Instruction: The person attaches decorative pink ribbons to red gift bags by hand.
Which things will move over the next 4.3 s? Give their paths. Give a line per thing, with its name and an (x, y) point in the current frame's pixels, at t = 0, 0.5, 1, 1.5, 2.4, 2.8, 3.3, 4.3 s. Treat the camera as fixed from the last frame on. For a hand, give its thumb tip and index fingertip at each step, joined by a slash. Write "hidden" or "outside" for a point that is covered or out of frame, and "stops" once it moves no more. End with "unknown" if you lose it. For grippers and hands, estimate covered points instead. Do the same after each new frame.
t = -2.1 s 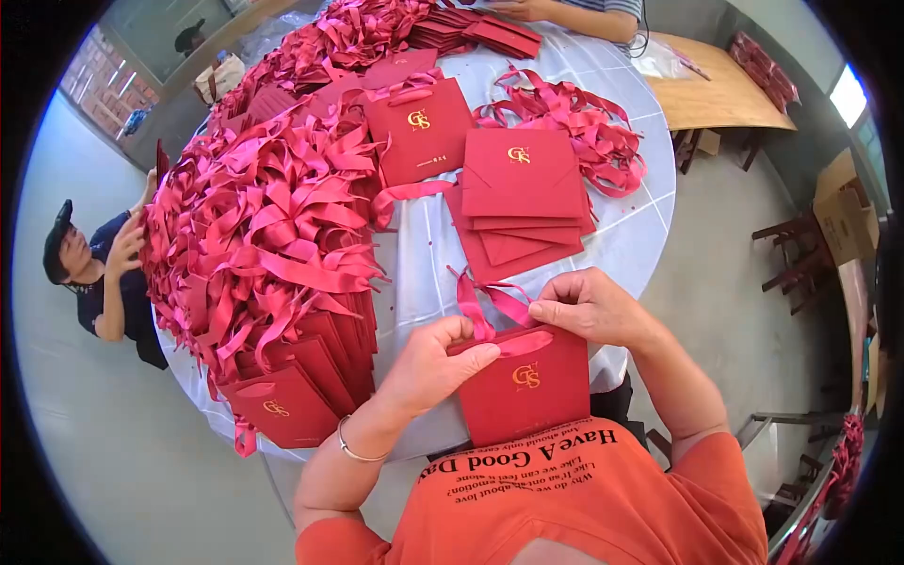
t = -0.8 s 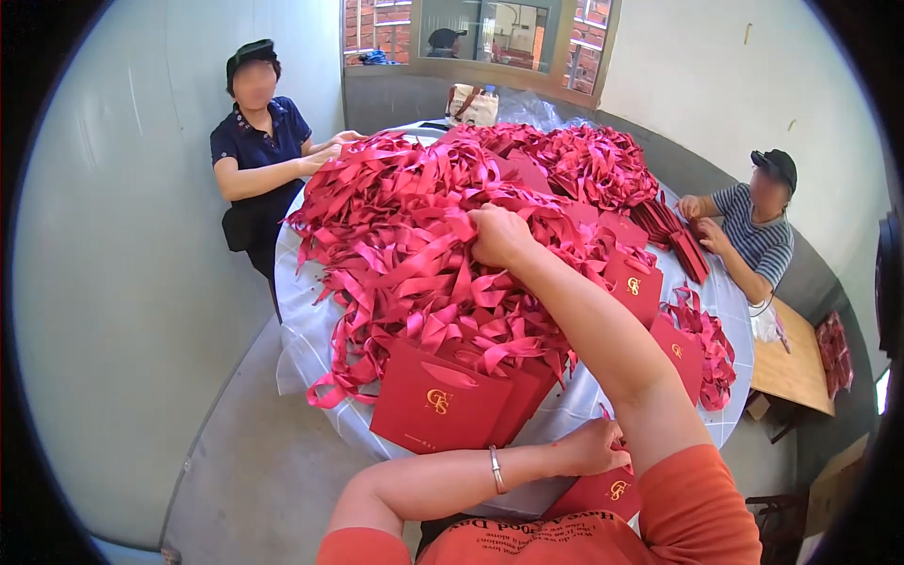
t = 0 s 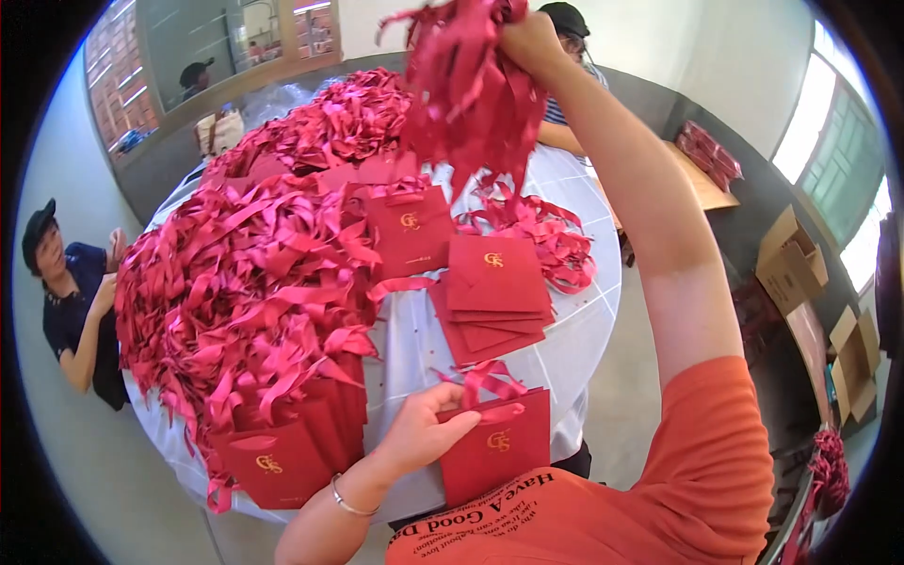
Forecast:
red gift bag with ribbon handles: (496, 446) (499, 450) (511, 446) (513, 442) (505, 444) (501, 441) (489, 429) (478, 391)
bunch of pink ribbons: (469, 88) (518, 218) hidden hidden hidden hidden hidden hidden
bunch of pink ribbons: hidden hidden hidden (299, 319) (216, 228) (357, 96) (502, 213) (510, 203)
left hand: (477, 416)/(477, 401) (479, 418)/(480, 406) (498, 409)/(486, 401) (501, 404)/(491, 393) (498, 404)/(499, 389) (484, 410)/(486, 400) (461, 400)/(462, 386) (429, 368)/(431, 355)
right hand: (482, 25)/(489, 25) (524, 232)/(539, 208) (338, 339)/(306, 238) (305, 337)/(285, 292) (200, 212)/(201, 195) (353, 4)/outside (518, 216)/(529, 184) (474, 208)/(470, 173)

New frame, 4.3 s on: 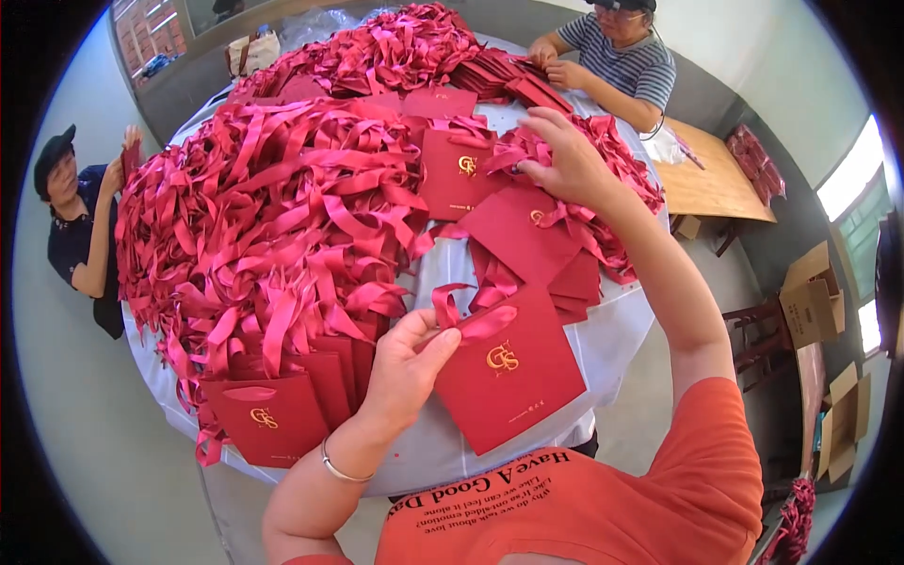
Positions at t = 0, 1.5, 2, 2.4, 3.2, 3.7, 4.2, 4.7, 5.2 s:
red gift bag with ribbon handles: (506, 367) (283, 459) (295, 455) (343, 442) (340, 437) (335, 385) (335, 320) (347, 327) (367, 318)
bunch of pink ribbons: hidden hidden hidden hidden hidden hidden hidden (312, 139) (231, 131)
stack of red gift bags with ribbons: (290, 393) (300, 387) (291, 378) (327, 376) (334, 370) (332, 316) (337, 251) (340, 252) (360, 243)
left hand: (455, 334)/(458, 319) outside (294, 446)/(227, 434) (350, 430)/(268, 398) (361, 429)/(279, 385) (346, 376)/(260, 330) (337, 313)/(253, 259) (351, 318)/(263, 267) (374, 312)/(284, 248)
right hand: (525, 160)/(526, 121) (314, 439)/(308, 395) (333, 419)/(338, 367) (269, 294)/(277, 230) (244, 282)/(254, 248) (382, 384)/(397, 306) (371, 291)/(399, 227) (336, 175)/(339, 108) (231, 114)/(212, 99)

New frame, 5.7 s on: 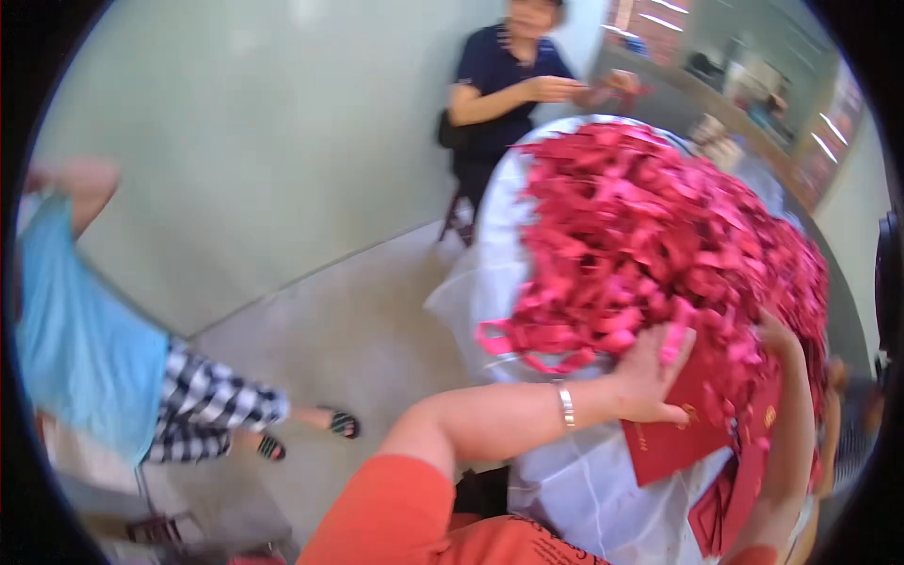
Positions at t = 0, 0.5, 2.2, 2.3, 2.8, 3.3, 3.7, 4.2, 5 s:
red gift bag with ribbon handles: (678, 421) (675, 425) (659, 403) (657, 402) (666, 417) stops
flat red gift bag: hidden hidden (760, 466) (757, 465) (723, 510) (685, 533) stops
stack of red gift bags with ribbons: (709, 374) (708, 382) (701, 375) (699, 374) (692, 384) stops
single pink ribbon: hidden hidden (714, 412) (714, 412) (714, 412) (714, 412) (701, 407) (723, 436) (713, 426)
left hand: (678, 419)/(689, 327) (671, 422)/(684, 322) (651, 396)/(677, 339) (648, 399)/(675, 344) (671, 480)/(696, 458) (669, 505)/(690, 478) (663, 508)/(690, 482) (663, 514)/(684, 489) (662, 513)/(684, 488)
right hand: (741, 332)/(742, 298) (760, 299)/(764, 301) (721, 470)/(745, 460) (714, 478)/(740, 469) (657, 525)/(690, 493) (693, 506)/(706, 492) (705, 432)/(710, 419) (775, 436)/(779, 428) (710, 441)/(719, 429)

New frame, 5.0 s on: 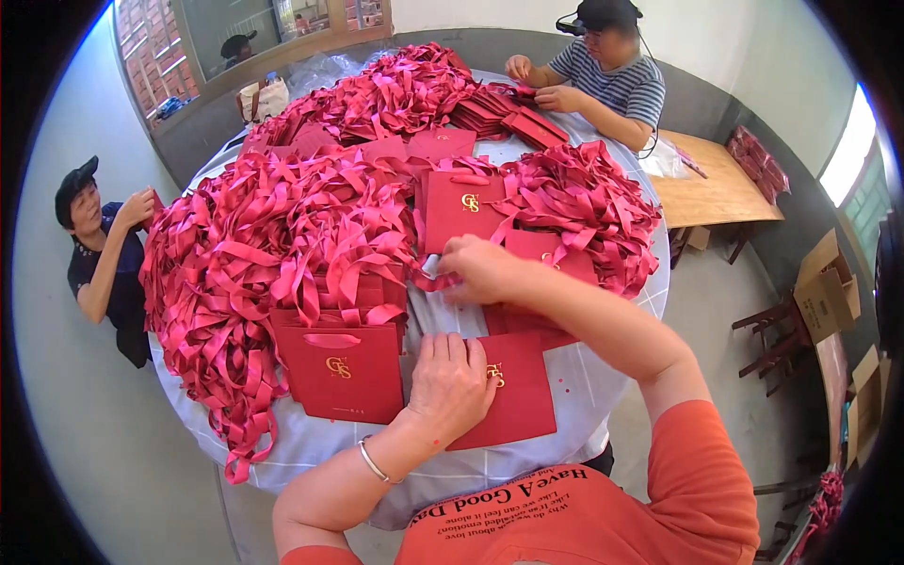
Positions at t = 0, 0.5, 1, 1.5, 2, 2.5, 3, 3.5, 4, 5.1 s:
flat red gift bag: (500, 391) (501, 392) (506, 399) (503, 401) (507, 419) (503, 423) (502, 421) (499, 427) (505, 417) (505, 421)
single pink ribbon: (435, 281) (514, 318) (590, 323) (593, 326) (563, 320) (540, 315) (499, 283) (492, 286) (538, 322) (530, 329)
left hand: (489, 378)/(471, 349) (489, 379)/(469, 355) (487, 382)/(471, 360) (486, 380)/(480, 347) (494, 388)/(487, 368) (491, 391)/(479, 378) (494, 387)/(481, 376) (491, 392)/(471, 390) (497, 389)/(485, 374) (503, 387)/(516, 381)
right hand: (451, 290)/(446, 273) (581, 347)/(591, 333) (514, 345)/(506, 321) (505, 347)/(508, 336) (508, 318)/(507, 309) (474, 233)/(480, 226) (459, 188)/(468, 189) (455, 176)/(459, 179) (545, 376)/(547, 365) (537, 377)/(533, 371)

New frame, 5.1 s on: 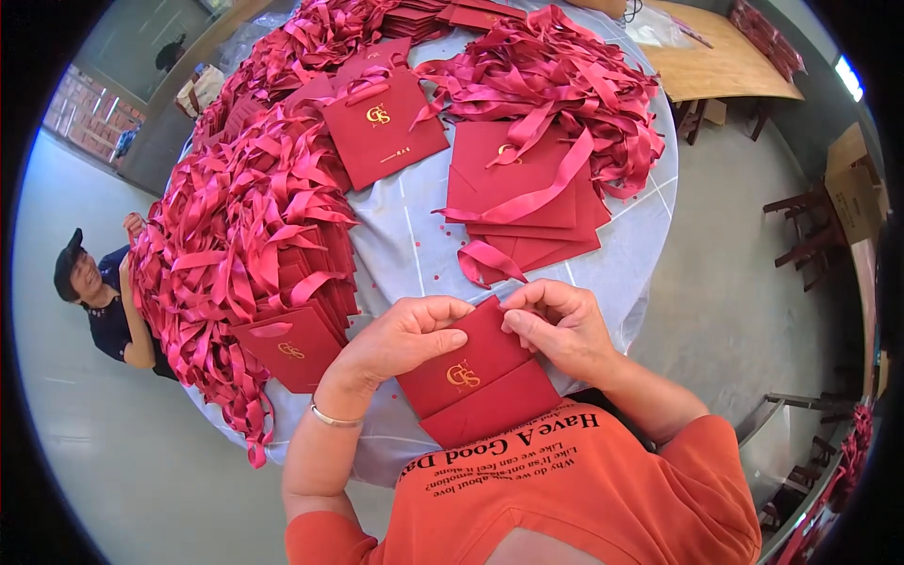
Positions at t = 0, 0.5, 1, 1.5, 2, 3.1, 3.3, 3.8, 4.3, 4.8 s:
flat red gift bag: (473, 376) (472, 373) (471, 373) (474, 376) (472, 378) (472, 383) (475, 383) (478, 389) (487, 395) (478, 391)
single pink ribbon: (492, 258) (491, 256) (499, 253) (503, 255) (502, 256) (505, 262) (505, 260) (502, 343) (537, 342) (494, 337)
left hand: (466, 336)/(485, 323) (458, 327)/(473, 327) (457, 333)/(477, 320) (461, 340)/(483, 322) (450, 339)/(481, 316) (447, 336)/(476, 322) (450, 338)/(482, 321) (466, 351)/(455, 330) (479, 366)/(465, 351) (470, 347)/(457, 323)
right hand: (507, 319)/(502, 311) (507, 326)/(502, 315) (502, 347)/(493, 339) (504, 349)/(500, 343) (501, 343)/(496, 336) (482, 336)/(486, 331) (479, 337)/(482, 332) (475, 307)/(471, 298) (469, 341)/(455, 317) (474, 300)/(472, 274)

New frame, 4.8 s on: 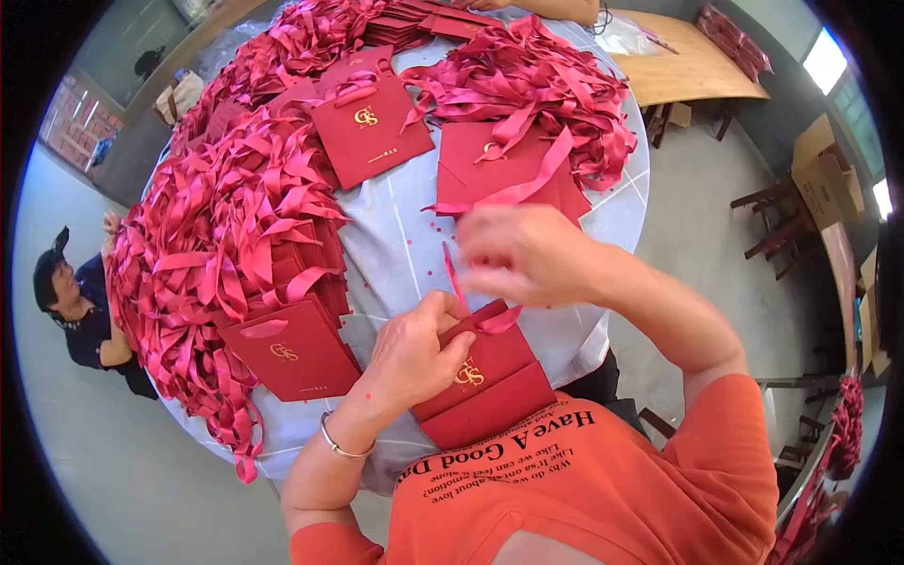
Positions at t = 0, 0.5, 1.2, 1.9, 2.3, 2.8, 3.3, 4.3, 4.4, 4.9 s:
flat red gift bag: (479, 379) (484, 376) (485, 374) (480, 380) (484, 378) (484, 383) (497, 379) (492, 376) stops
single pink ribbon: (494, 322) (507, 321) (549, 319) (460, 307) (466, 313) (470, 321) (467, 309) (464, 304) stops
left hand: (468, 336)/(455, 312) (481, 326)/(474, 314) (473, 323)/(470, 312) (456, 334)/(461, 313) (439, 336)/(445, 320) (434, 348)/(452, 320) (441, 356)/(457, 339) (446, 348)/(455, 350) stops
right hand: (473, 286)/(470, 262) (540, 323)/(529, 305) (666, 372)/(642, 325) (489, 343)/(487, 342) (496, 322)/(494, 316) (494, 331)/(492, 321) (507, 320)/(507, 313) (494, 358)/(487, 346) (496, 360)/(486, 349) (490, 365)/(485, 351)

